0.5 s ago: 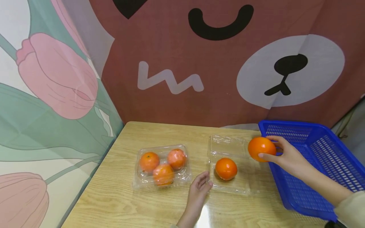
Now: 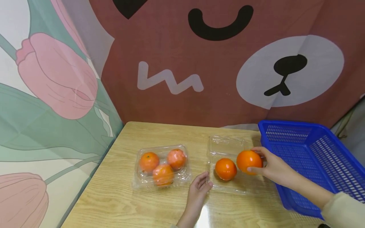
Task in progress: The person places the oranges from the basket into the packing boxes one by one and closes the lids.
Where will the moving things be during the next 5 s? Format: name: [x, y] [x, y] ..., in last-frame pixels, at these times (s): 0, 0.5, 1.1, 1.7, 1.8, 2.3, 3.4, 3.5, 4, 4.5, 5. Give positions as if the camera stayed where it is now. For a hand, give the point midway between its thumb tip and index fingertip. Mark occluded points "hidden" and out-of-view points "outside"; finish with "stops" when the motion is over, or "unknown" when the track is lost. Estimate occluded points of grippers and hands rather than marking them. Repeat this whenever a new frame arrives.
orange: [249, 162] [245, 170] [241, 173] [239, 177] stops
right hand: [251, 160] [243, 170] [241, 175] [238, 178] [238, 178] [237, 177] [238, 142] [240, 140] [246, 143] unknown

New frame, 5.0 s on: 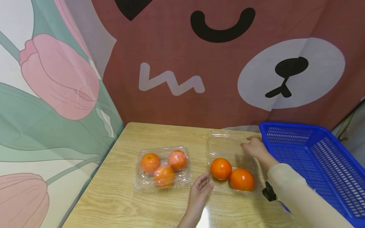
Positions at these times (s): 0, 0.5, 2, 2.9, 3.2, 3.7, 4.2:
clear plastic clamshell box: [233, 167] [233, 164] [234, 175] stops
left hand: [212, 179] [213, 179] [212, 179] [208, 176] [210, 178] [211, 180] [213, 186]
right hand: [247, 142] [254, 137] [260, 183] [262, 188] stops

